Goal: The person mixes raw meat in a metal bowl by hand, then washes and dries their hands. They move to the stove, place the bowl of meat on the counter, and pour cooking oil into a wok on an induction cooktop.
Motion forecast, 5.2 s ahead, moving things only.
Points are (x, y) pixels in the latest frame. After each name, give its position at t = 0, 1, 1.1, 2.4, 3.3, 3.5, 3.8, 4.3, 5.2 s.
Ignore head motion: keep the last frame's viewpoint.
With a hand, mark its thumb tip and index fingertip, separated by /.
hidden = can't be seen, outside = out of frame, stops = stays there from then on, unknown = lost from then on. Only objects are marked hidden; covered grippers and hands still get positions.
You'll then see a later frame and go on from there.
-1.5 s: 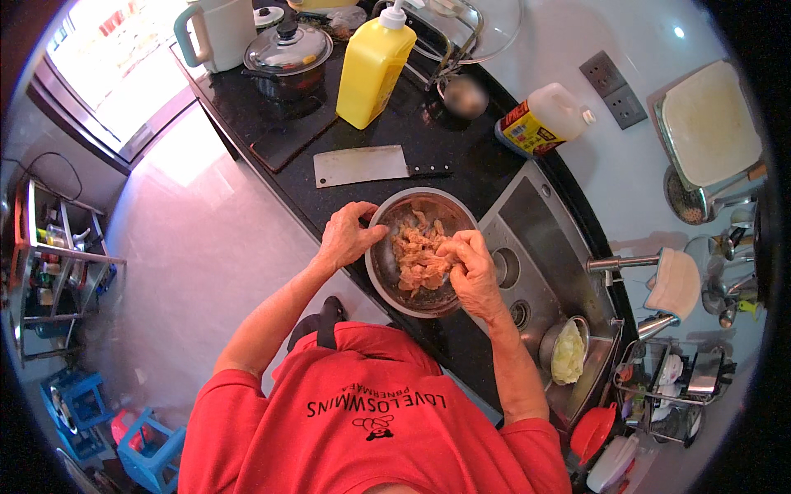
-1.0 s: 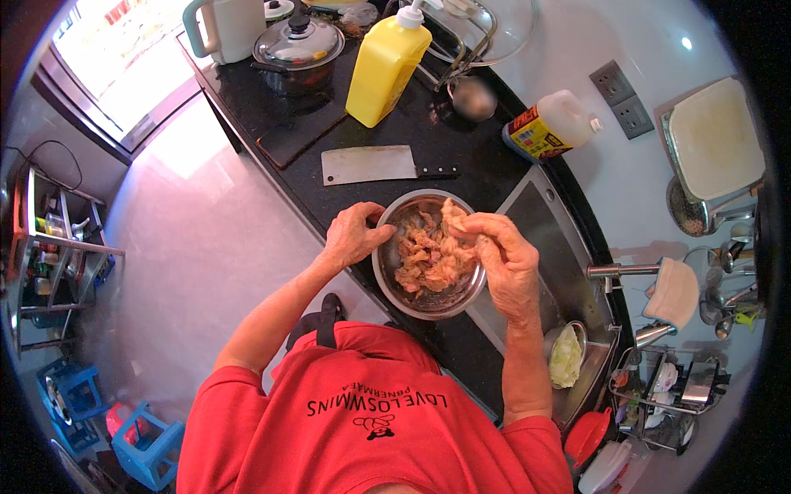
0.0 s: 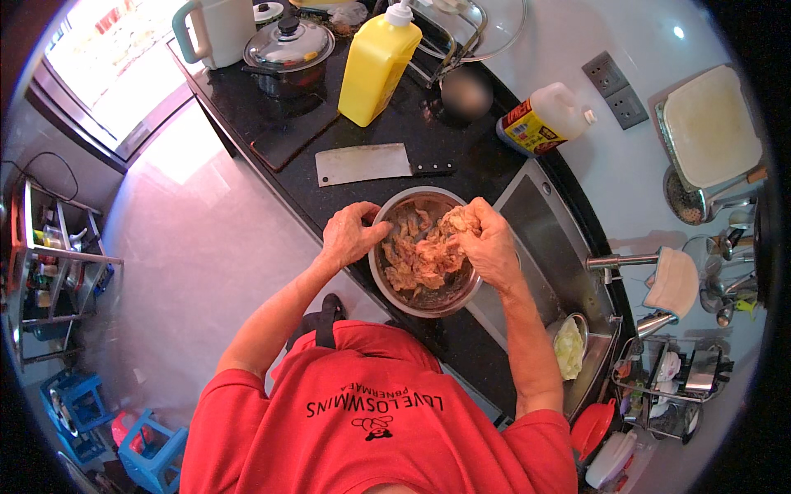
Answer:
raw meat pieces: (426, 253) (417, 247) (417, 247) (422, 252) (423, 251) (426, 250) (421, 249) (420, 250) (410, 238)
right hand: (458, 225)/(462, 223) (434, 280)/(432, 265) (427, 277)/(428, 264) (465, 247)/(457, 241) (450, 258)/(454, 245) (457, 261)/(458, 243) (457, 256)/(456, 233) (454, 247)/(455, 248) (403, 252)/(396, 227)

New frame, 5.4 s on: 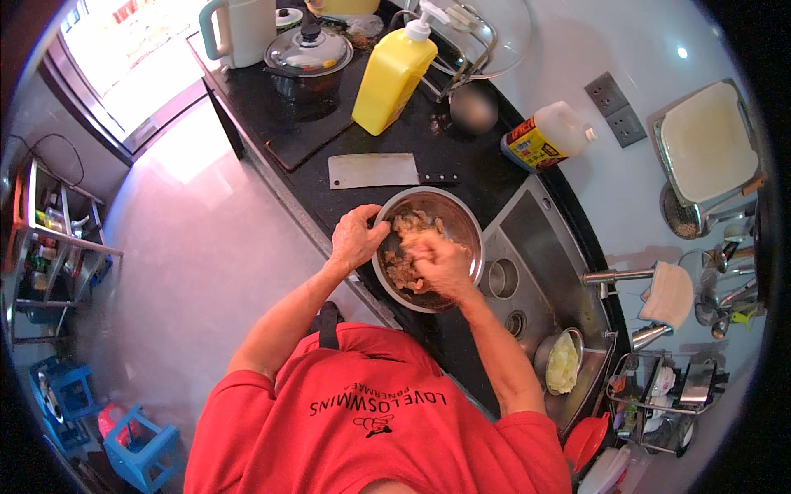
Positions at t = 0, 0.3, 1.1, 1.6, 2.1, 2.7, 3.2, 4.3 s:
raw meat pieces: (412, 248) (427, 257) (418, 253) (426, 247) (425, 251) stops
right hand: (420, 255)/(422, 247) (453, 237)/(451, 233) (436, 247)/(438, 225) (454, 228)/(448, 224) (457, 234)/(456, 236) (442, 275)/(445, 236) (438, 241)/(447, 248) (436, 239)/(429, 228)

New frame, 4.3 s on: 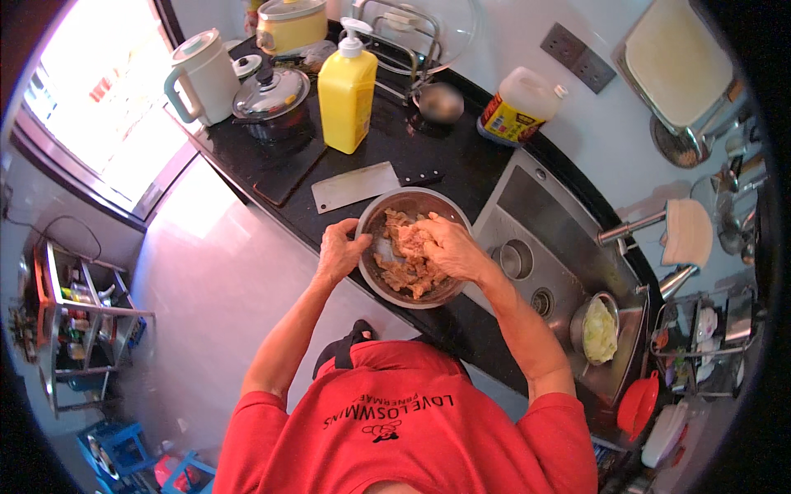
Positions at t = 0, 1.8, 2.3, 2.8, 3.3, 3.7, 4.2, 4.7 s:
left hand: (367, 237)/(365, 230) (335, 269)/(327, 259) (310, 248)/(292, 231) (573, 269)/(576, 264) (635, 249)/(639, 245) (630, 248)/(632, 244) (630, 252)/(629, 246) (579, 293)/(571, 291)
right hand: (423, 236)/(415, 228) (396, 254)/(399, 257) (458, 250)/(462, 251) (563, 329)/(557, 331) (585, 338)/(579, 338) (590, 332)/(585, 333) (593, 327)/(587, 328) (573, 312)/(565, 313)

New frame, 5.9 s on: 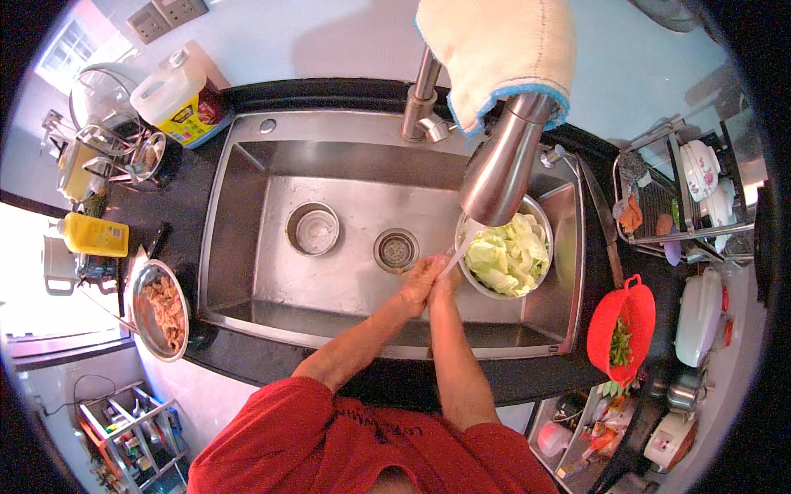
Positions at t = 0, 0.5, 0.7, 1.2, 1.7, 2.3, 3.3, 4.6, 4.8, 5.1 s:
left hand: (436, 255)/(442, 261) (460, 275)/(457, 270) (442, 274)/(441, 272) (402, 275)/(402, 264) (420, 251)/(420, 244) (403, 258)/(412, 243) (353, 296)/(343, 270) (342, 286)/(335, 262) (343, 273)/(337, 260) (381, 275)/(375, 260)
right hand: (441, 256)/(433, 259) (432, 275)/(434, 272) (427, 298)/(426, 292) (443, 251)/(434, 262) (457, 223)/(449, 215) (466, 154)/(464, 142) (403, 250)/(401, 248) (409, 283)/(410, 280) (539, 308)/(533, 300) (605, 345)/(596, 344)

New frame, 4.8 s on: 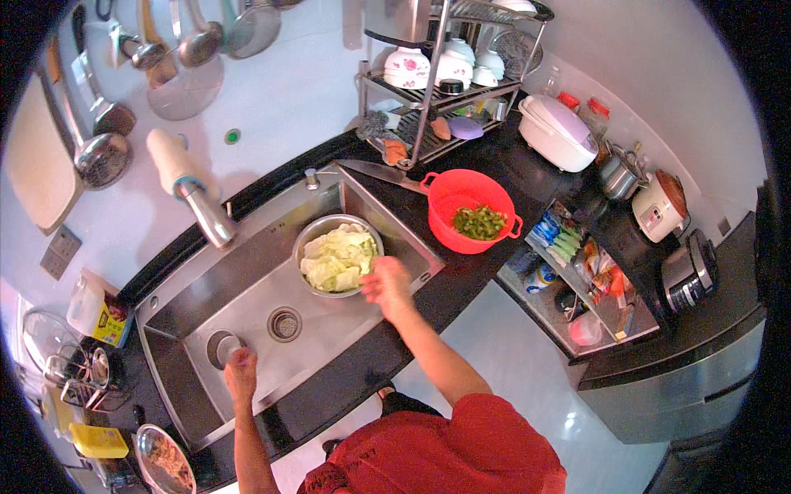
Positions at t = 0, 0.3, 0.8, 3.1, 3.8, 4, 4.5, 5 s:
cream towel with blue trim: (177, 163) (177, 163) (177, 163) hidden (219, 447) (238, 451) (218, 451) (277, 480)
red colander with chopped greens: (471, 211) (470, 210) (528, 203) hidden hidden hidden hidden (503, 200)
left hand: (253, 355)/(246, 352) (271, 336)/(263, 331) (260, 346)/(250, 335) (144, 375)/(145, 341) (275, 380)/(226, 362) (266, 401)/(229, 378) (286, 400)/(258, 379) (293, 402)/(291, 399)
right hand: (374, 263)/(373, 265) (476, 233)/(472, 241) (542, 222)/(540, 222) unknown

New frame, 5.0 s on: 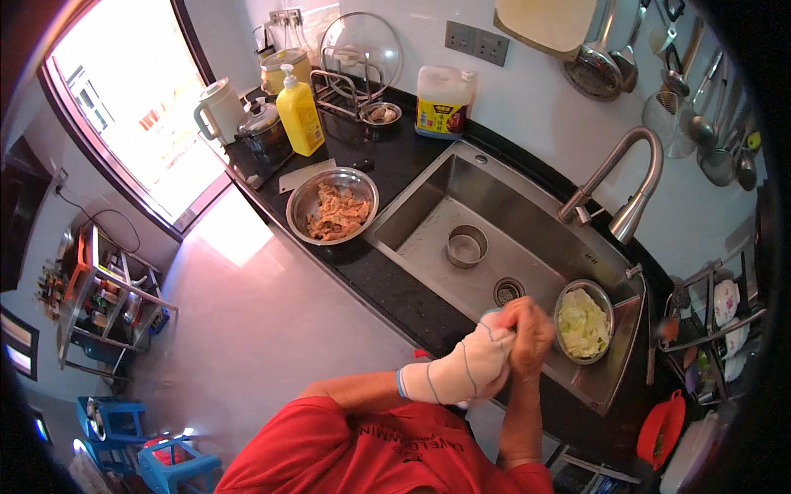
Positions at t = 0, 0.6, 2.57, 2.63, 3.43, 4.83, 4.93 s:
metal mixing bowl: (332, 206) (332, 206) (332, 213) (329, 210) (230, 250) (92, 392) (87, 392)
raw meat pieces: (337, 214) (337, 214) (339, 219) (335, 215) (239, 253) (97, 392) (92, 393)
cream towel with blue trim: (463, 367) (545, 362) hidden hidden hidden hidden hidden
left hand: (512, 346)/(515, 343) (589, 325)/(597, 322) (303, 238)/(310, 243) (301, 231)/(308, 236) (225, 296)/(231, 288) (110, 414)/(112, 414) (104, 413)/(106, 412)
right hand: (513, 318)/(506, 319) (587, 339)/(584, 316) (585, 343)/(593, 334) (573, 340)/(581, 331) (446, 215)/(445, 207) (97, 320)/(94, 318) (96, 327)/(95, 324)

